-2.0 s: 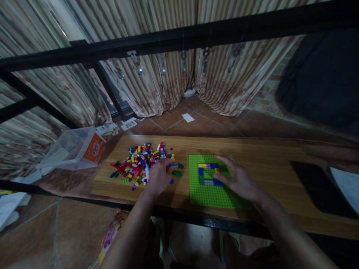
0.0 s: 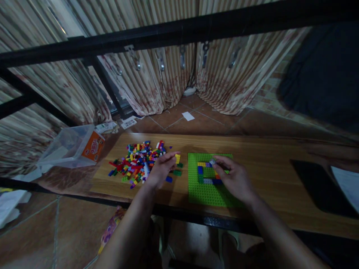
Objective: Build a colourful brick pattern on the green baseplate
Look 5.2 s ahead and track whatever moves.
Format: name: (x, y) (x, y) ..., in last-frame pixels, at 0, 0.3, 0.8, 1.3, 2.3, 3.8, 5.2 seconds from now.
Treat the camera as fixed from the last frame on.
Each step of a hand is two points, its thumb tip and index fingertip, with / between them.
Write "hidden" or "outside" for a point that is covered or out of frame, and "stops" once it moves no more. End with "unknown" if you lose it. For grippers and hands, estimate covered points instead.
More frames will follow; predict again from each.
grey rectangular brick: (213, 163) (212, 161) (217, 160) (208, 167) (205, 170) hidden hidden
yellow rectangular brick: (178, 158) (186, 162) (190, 168) (193, 169) (196, 175) hidden (199, 173)
left hand: (177, 159)/(180, 154) (186, 161)/(189, 156) (195, 170)/(194, 165) (196, 173)/(195, 166) (191, 176)/(200, 169) (201, 183)/(203, 173) (198, 166)/(199, 170)
right hand: (214, 165)/(211, 158) (212, 164)/(210, 156) (217, 163)/(216, 157) (208, 169)/(207, 165) (215, 164)/(211, 163) (207, 174)/(202, 172) (203, 175)/(199, 172)

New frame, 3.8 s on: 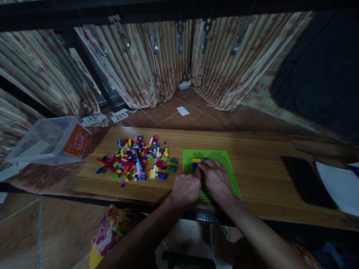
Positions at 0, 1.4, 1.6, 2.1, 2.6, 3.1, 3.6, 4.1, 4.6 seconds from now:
yellow rectangular brick: hidden (195, 169) (198, 171) (214, 166) (206, 171) stops
left hand: (196, 180)/(198, 169) (194, 162)/(195, 166) (198, 168)/(197, 167) (192, 169)/(194, 165) (195, 174)/(198, 168) (199, 178)/(202, 172) (200, 177)/(202, 170) (201, 180)/(205, 173) (199, 181)/(205, 174)
right hand: (202, 170)/(197, 169) (199, 171)/(195, 168) (199, 176)/(195, 171) (217, 168)/(214, 164) (209, 172)/(206, 169) (210, 171)/(208, 168) (212, 169)/(211, 169) stops

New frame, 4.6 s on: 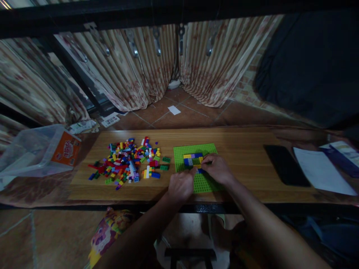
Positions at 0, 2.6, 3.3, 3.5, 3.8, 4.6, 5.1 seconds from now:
dark green brick: (166, 159) (166, 159) (187, 163) (198, 155) (195, 160) stops
right hand: (202, 164)/(201, 166) (204, 149)/(203, 151) (190, 165)/(184, 161) (201, 157)/(199, 154) (200, 161)/(196, 159) (197, 160)/(194, 157) (201, 157)/(199, 157)

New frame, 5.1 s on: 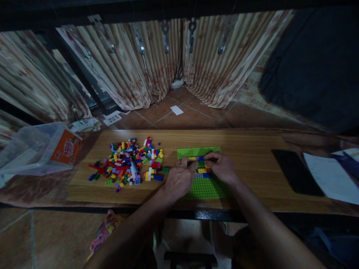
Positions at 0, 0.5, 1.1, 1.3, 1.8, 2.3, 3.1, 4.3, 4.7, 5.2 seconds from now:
red brick: (156, 165) (156, 165) (156, 165) (156, 165) (156, 165) (156, 165) (156, 165) (157, 167) (183, 168) (207, 158)
left hand: (195, 173)/(197, 164) (195, 172)/(196, 164) (192, 172)/(196, 165) (190, 174)/(198, 163) (165, 164)/(174, 160) (152, 169)/(161, 170) (147, 165)/(152, 161) (156, 163)/(157, 167) (184, 164)/(182, 171) (188, 160)/(188, 167)
right hand: (206, 160)/(204, 159) (205, 161)/(204, 160) (204, 160)/(203, 160) (206, 157)/(204, 158) (210, 154)/(207, 155) (206, 156)/(204, 156) (201, 158)/(201, 158) (200, 157)/(199, 158) (188, 171)/(183, 164) (208, 161)/(206, 157)

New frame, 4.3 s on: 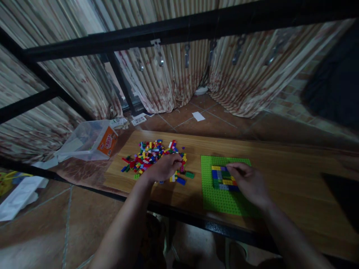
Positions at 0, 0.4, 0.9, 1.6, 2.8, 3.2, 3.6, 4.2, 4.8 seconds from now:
red brick: (182, 169) (210, 174) (235, 169) (227, 176) (228, 177) (229, 177) (228, 177) stops
left hand: (182, 165)/(182, 169) (213, 171)/(209, 177) (215, 167)/(214, 174) (217, 181)/(220, 180) (223, 188)/(227, 179) (224, 187)/(226, 180) (225, 188)/(226, 180) (225, 189)/(225, 180) (178, 161)/(183, 160)
right hand: (228, 167)/(226, 168) (216, 179)/(211, 170) (237, 172)/(234, 168) (229, 178)/(227, 175) (232, 174)/(230, 176) (230, 175)/(230, 176) (230, 176)/(228, 177) (231, 176)/(230, 178) (232, 174)/(231, 175)

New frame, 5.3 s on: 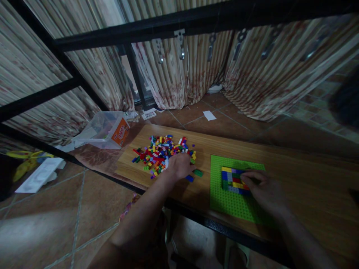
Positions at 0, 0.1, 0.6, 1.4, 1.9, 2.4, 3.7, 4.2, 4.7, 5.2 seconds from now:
small pink brick: hidden hidden (204, 163) (187, 162) (178, 162) hidden hidden hidden hidden hidden
small light blue brick: hidden hidden hidden hidden hidden hidden (223, 172) (179, 137) (182, 144) (223, 168)
left hand: (194, 166)/(189, 166) (191, 165)/(189, 165) (207, 164)/(204, 168) (179, 160)/(180, 162) (175, 152)/(180, 149) (182, 159)/(184, 159) (228, 174)/(224, 171) (184, 138)/(182, 136) (182, 145)/(184, 142) (228, 170)/(225, 158)
right hand: (242, 176)/(240, 178) (242, 176)/(240, 177) (248, 172)/(244, 173) (254, 171)/(250, 172) (252, 172)/(250, 173) (250, 172)/(248, 174) (227, 173)/(224, 172) (196, 161)/(194, 161) (192, 154)/(190, 154) (226, 170)/(217, 164)

